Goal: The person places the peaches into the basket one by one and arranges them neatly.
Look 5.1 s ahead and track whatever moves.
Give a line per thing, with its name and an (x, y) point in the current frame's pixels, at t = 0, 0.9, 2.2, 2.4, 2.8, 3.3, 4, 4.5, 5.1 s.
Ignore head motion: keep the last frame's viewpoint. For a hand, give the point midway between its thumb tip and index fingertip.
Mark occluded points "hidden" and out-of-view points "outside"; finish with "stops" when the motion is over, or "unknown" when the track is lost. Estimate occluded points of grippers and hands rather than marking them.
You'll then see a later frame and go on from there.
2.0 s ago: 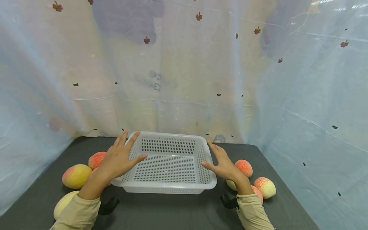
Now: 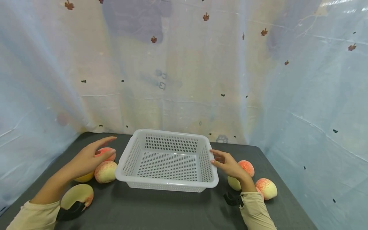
pale yellow and red speckled peach: (77, 197) (77, 197) hidden hidden (76, 193) (107, 160) (129, 149) (137, 146) (145, 140)
left hand: (112, 145) (84, 162) unknown

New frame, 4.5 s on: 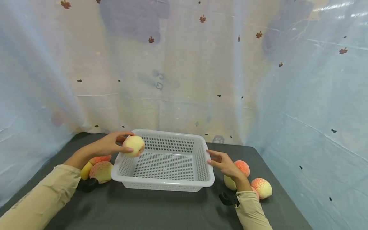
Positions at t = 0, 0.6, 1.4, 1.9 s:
pale yellow and red speckled peach: (133, 146) (141, 140) (146, 141) (147, 146)
left hand: (131, 144) (141, 136) (145, 138) (147, 144)

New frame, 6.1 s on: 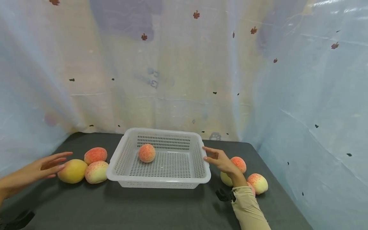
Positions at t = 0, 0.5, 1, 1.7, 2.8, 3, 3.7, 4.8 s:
golden yellow peach with red blush: (72, 171) (72, 171) (72, 171) (72, 172) (67, 161) (69, 157) (89, 143) (127, 134)
left hand: (66, 159) (65, 163) (67, 164) (68, 166) (61, 155) (63, 152) (82, 139) (122, 131)

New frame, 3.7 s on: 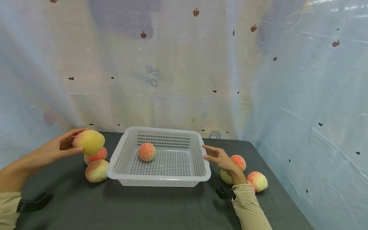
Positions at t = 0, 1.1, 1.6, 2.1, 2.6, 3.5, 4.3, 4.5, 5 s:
golden yellow peach with red blush: (89, 142) (127, 133) (141, 131) (150, 129) (160, 131) (164, 146) (162, 150) stops
left hand: (82, 138) (122, 130) (137, 127) (148, 126) (159, 128) (163, 144) (161, 148) (161, 147) (160, 140)

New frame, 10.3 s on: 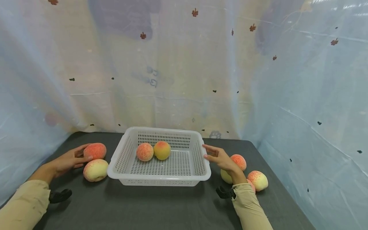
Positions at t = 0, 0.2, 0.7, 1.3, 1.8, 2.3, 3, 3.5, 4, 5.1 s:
red-orange peach: (95, 151) (94, 150) (90, 148) (90, 138) (103, 129) (118, 131) (131, 141) (135, 146) (138, 150) (138, 160)
cream peach with pink speckles: (96, 170) (95, 170) (80, 177) (91, 173) stops
left hand: (88, 151) (87, 149) (83, 146) (84, 136) (97, 126) (113, 129) (126, 139) (130, 145) (134, 149) (136, 159)

